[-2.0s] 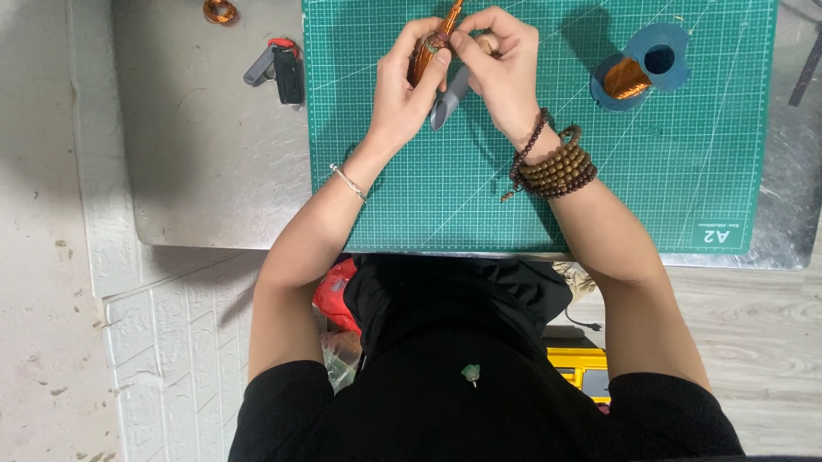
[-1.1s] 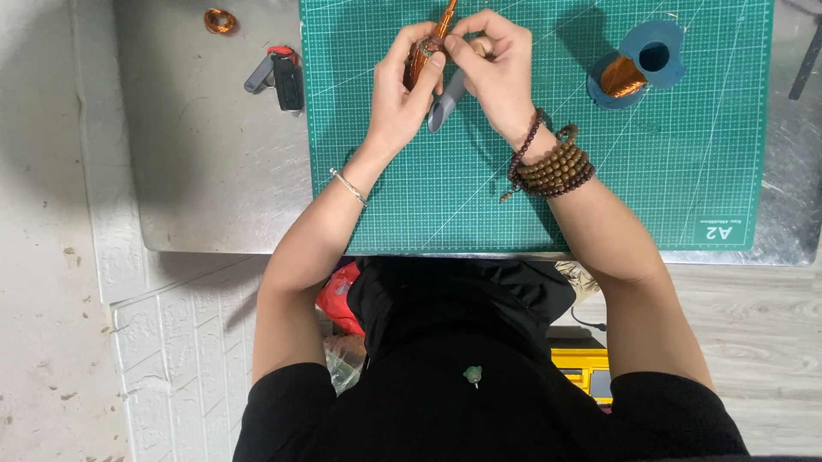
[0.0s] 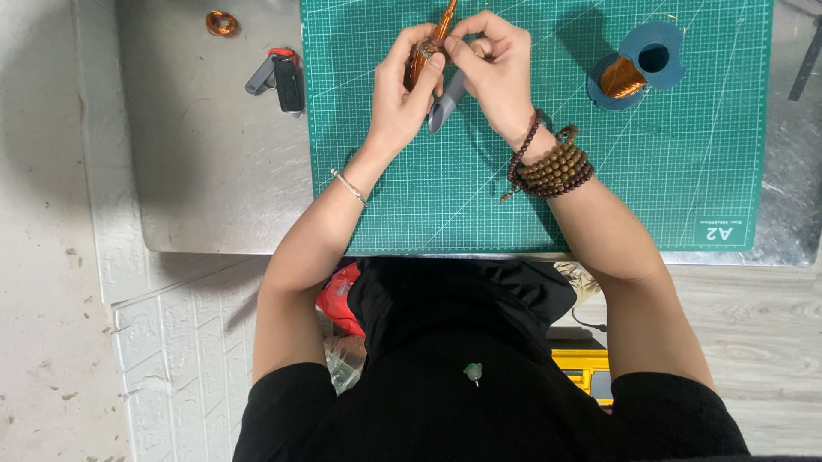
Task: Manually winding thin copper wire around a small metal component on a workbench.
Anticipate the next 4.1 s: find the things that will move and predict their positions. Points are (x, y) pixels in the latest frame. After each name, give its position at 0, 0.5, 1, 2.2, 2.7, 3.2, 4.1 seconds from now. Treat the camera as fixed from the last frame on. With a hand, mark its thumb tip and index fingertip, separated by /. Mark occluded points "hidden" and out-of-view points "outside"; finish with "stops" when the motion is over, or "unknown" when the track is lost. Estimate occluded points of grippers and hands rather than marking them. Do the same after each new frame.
left hand: (441, 55)/(443, 34) (439, 55)/(444, 34) (440, 56)/(444, 34) (454, 66)/(441, 32) (451, 59)/(443, 25) (447, 58)/(442, 26) (443, 60)/(425, 24)
right hand: (448, 35)/(449, 44) (447, 36)/(451, 44) (448, 36)/(450, 44) (448, 36)/(448, 42) (450, 31)/(451, 40) (453, 32)/(453, 46) (453, 35)/(476, 63)

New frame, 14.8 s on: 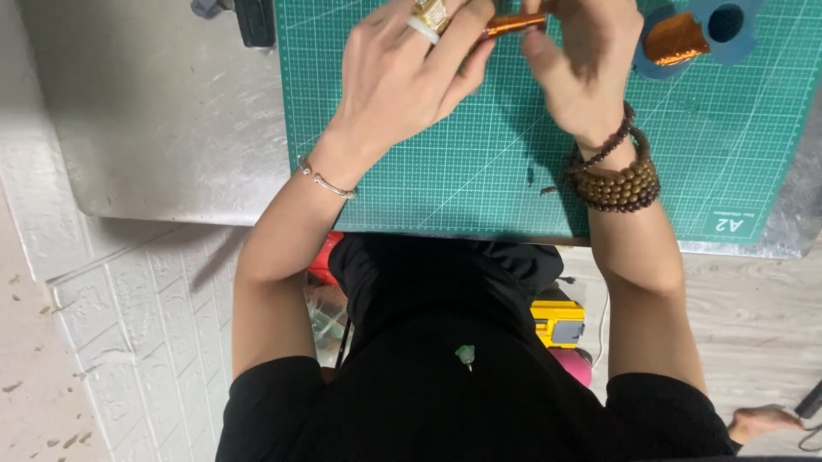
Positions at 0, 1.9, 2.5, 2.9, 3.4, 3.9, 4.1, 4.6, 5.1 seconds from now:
copper-wound metal spindle component: (492, 30) (505, 45) (507, 48) (508, 50) (507, 48) (509, 64) (511, 61) (505, 55) (460, 19)
left hand: (485, 30)/(486, 11) (486, 30)/(496, 24) (475, 35)/(494, 25) (474, 35)/(495, 28) (482, 36)/(497, 25) (481, 35)/(497, 35) (483, 39)/(495, 40) (484, 46)/(491, 38) (484, 20)/(477, 4)

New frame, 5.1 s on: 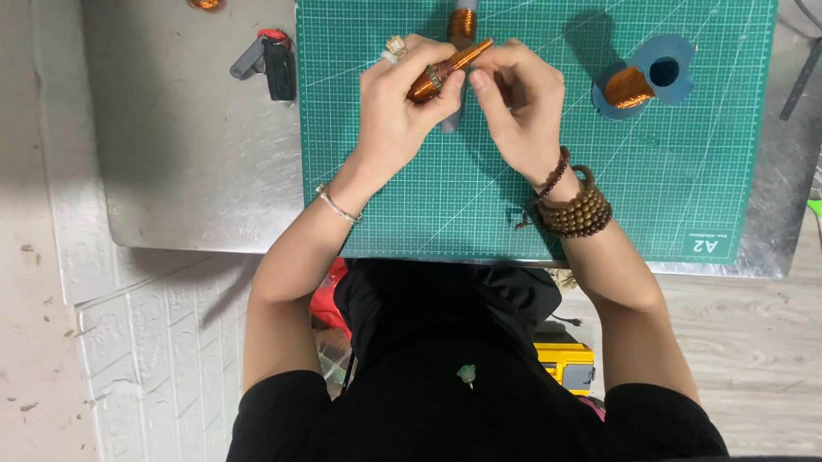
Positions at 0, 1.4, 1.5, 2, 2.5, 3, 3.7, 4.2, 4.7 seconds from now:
copper-wound metal spindle component: (443, 72) (451, 75) (451, 75) (455, 74) (446, 85) (445, 88) (454, 87) (437, 70) (450, 67)
gray tube bobbin with copper wire: (459, 46) (459, 46) (459, 46) (459, 46) (459, 46) (459, 46) (427, 70) (429, 80) (439, 72)
left hand: (461, 72)/(455, 61) (475, 85)/(465, 61) (474, 84)/(465, 60) (472, 86)/(471, 54) (473, 84)/(463, 69) (457, 77)/(449, 67) (473, 84)/(458, 68) (456, 68)/(450, 51) (460, 67)/(467, 66)
right hand: (473, 73)/(470, 68) (478, 72)/(476, 76) (478, 72)/(478, 76) (482, 72)/(481, 74) (474, 77)/(474, 79) (462, 89)/(468, 75) (471, 81)/(473, 68) (465, 69)/(464, 53) (469, 67)/(473, 77)

